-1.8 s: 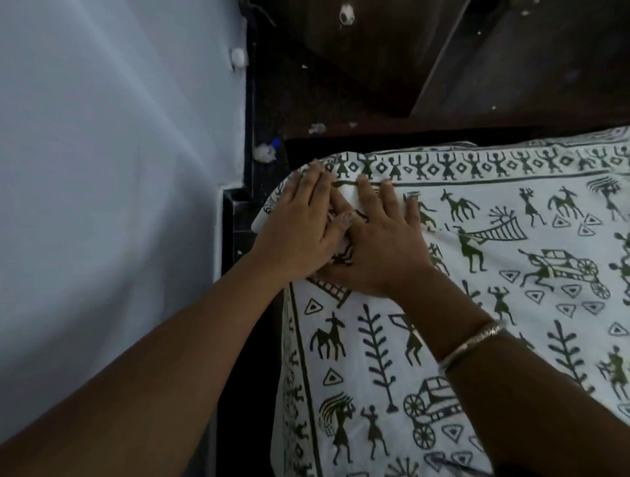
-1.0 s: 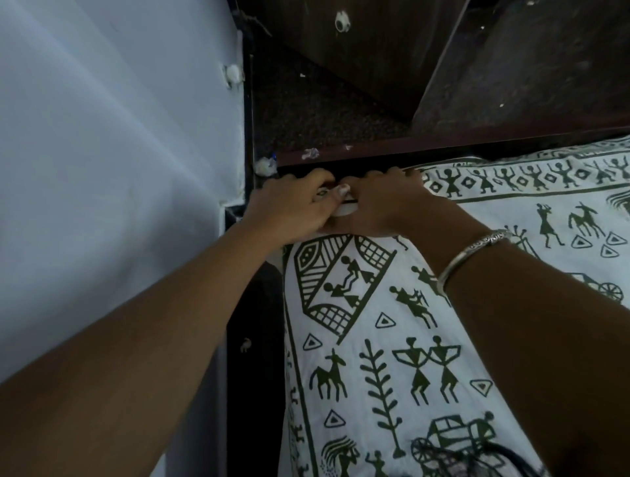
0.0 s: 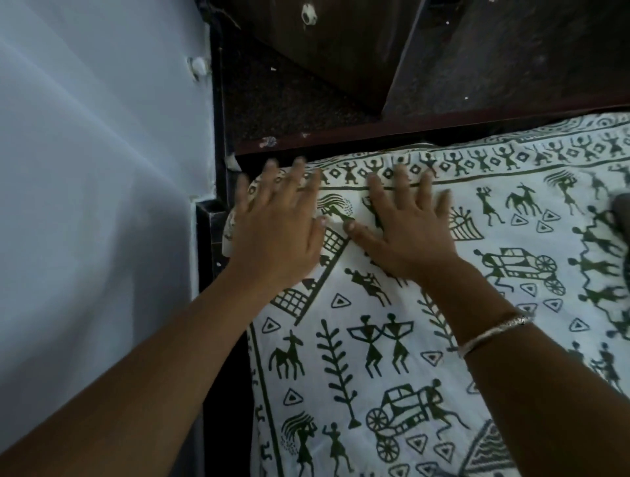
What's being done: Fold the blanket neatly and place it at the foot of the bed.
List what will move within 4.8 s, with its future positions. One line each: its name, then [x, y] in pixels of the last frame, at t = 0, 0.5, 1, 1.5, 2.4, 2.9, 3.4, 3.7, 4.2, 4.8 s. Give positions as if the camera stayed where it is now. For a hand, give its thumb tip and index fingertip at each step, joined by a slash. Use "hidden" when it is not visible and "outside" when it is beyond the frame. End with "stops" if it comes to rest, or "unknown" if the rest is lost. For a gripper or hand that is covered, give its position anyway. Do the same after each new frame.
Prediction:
gray striped blanket: [624, 216] [624, 216] [624, 216] [624, 216] [624, 216] [624, 216] outside outside outside outside
left hand: [325, 216]/[315, 172] [420, 316]/[420, 257] [333, 281]/[320, 226] outside/[357, 418] outside outside outside outside outside [280, 421]/[251, 388]
right hand: [348, 219]/[373, 165] [435, 280]/[497, 245] [328, 310]/[353, 248] outside/[390, 431] outside outside outside outside outside outside

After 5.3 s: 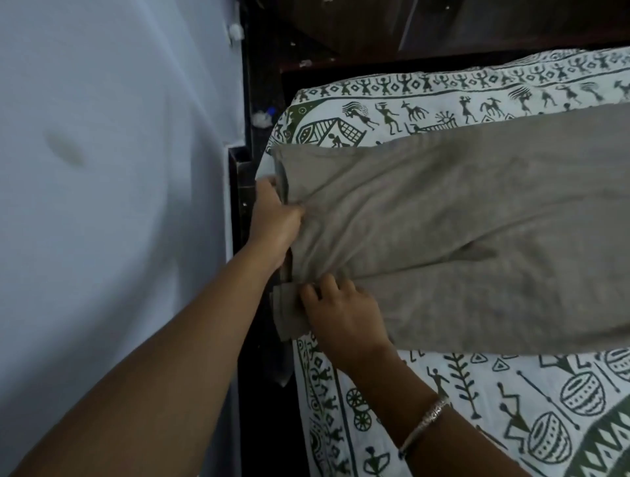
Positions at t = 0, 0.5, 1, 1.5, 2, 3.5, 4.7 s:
gray striped blanket: [482, 236] [473, 242] [453, 237] [390, 233] [431, 226] [444, 239] [410, 254]
left hand: [301, 203]/[286, 174] [336, 215]/[332, 188] [319, 174]/[298, 136] [285, 112]/[284, 98] [324, 210]/[322, 177] [319, 333]/[319, 305] [313, 129]/[307, 124]
right hand: [319, 321]/[318, 306] [304, 291]/[314, 280] [337, 202]/[341, 193] [334, 136]/[324, 97] [322, 221]/[322, 190] [336, 343]/[341, 342] [361, 129]/[362, 118]

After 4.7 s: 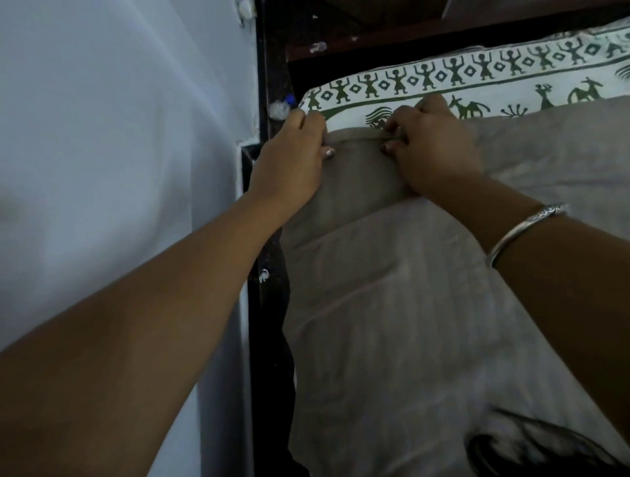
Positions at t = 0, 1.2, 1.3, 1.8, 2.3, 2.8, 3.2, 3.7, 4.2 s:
gray striped blanket: [453, 290] [451, 292] [452, 291] outside stops
left hand: [326, 140]/[318, 132] [306, 119]/[303, 102] [342, 146]/[338, 122] [351, 204]/[340, 155] [505, 206]/[518, 148] [581, 189]/[553, 118] outside outside outside
right hand: [391, 136]/[394, 119] [383, 108]/[382, 96] [388, 122]/[395, 114] [396, 197]/[427, 142] [496, 200]/[516, 150] [621, 164]/outside outside outside outside

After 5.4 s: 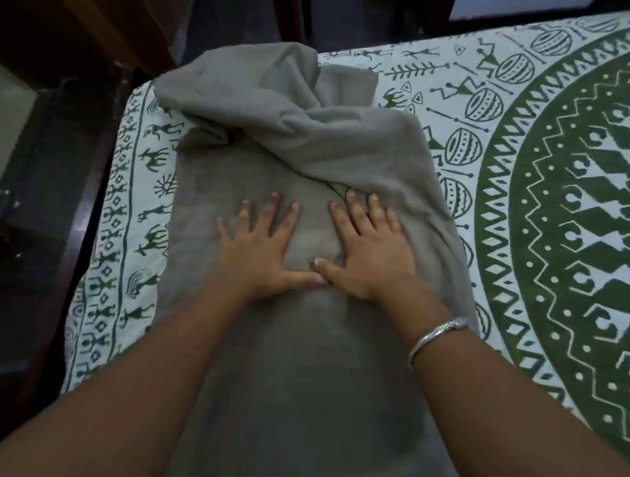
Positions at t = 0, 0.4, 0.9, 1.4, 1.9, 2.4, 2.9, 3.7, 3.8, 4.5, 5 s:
gray striped blanket: [315, 266] [316, 252] [314, 242] [307, 244] [303, 203] [338, 366] stops
left hand: [323, 272]/[297, 198] [317, 203]/[302, 153] [283, 120]/[289, 89] [282, 151]/[294, 101] [309, 5]/outside [292, 241]/[278, 198] [293, 323]/[284, 238] unknown
right hand: [309, 255]/[332, 193] [348, 173]/[360, 154] [313, 136]/[346, 126] [303, 142]/[293, 127] outside [320, 218]/[344, 183] [299, 297]/[341, 232] unknown

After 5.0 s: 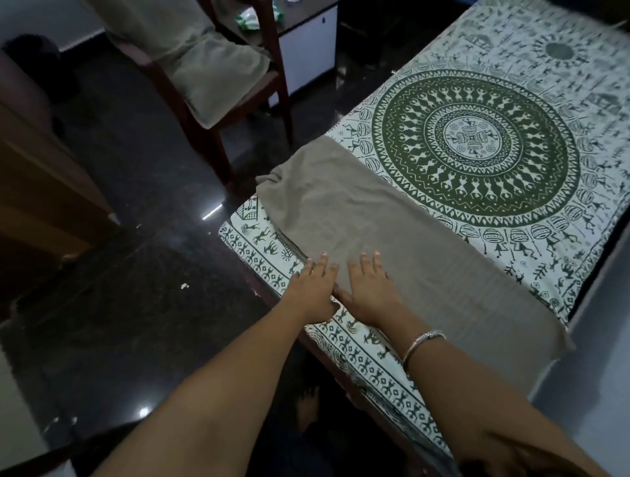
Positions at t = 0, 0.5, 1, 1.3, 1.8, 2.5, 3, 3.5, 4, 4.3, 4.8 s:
gray striped blanket: [404, 256] [404, 256] [404, 256] [404, 256] [372, 240] [354, 232] [344, 227] [349, 234] [335, 224] [329, 217] [334, 221]
left hand: [337, 302]/[334, 257] [317, 253]/[322, 215] [290, 221]/[308, 200] [277, 224]/[296, 214] [285, 211]/[293, 206] [249, 207]/[253, 207] [247, 213]/[249, 210] [313, 192]/[324, 179] [328, 168]/[332, 152] [330, 158]/[322, 148] [320, 163]/[327, 150]
right hand: [333, 284]/[352, 254] [323, 242]/[343, 215] [295, 218]/[315, 209] [278, 229]/[296, 218] [297, 225]/[296, 227] [279, 238]/[286, 235] [267, 226]/[275, 224] [322, 202]/[345, 197] [318, 173]/[344, 166] [339, 158]/[346, 156] [327, 185]/[348, 180]

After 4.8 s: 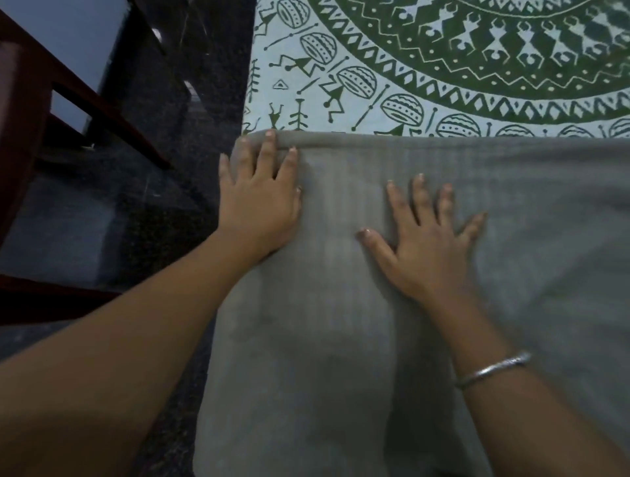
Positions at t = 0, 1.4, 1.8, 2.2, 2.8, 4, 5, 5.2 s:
gray striped blanket: [463, 305] [463, 305] [531, 271] [470, 267] stops
left hand: [298, 186]/[288, 143] outside/[618, 357] [616, 452]/[604, 430] [624, 365]/[577, 315] [524, 356]/[486, 280] [530, 235]/[497, 166] [302, 223]/[287, 180] [290, 293]/[261, 235]
right hand: [363, 226]/[391, 180] outside/[627, 351] outside/[605, 397] outside/[626, 332] [561, 302]/[553, 242] [533, 196]/[566, 143] [291, 267]/[294, 188] [307, 308]/[321, 235]

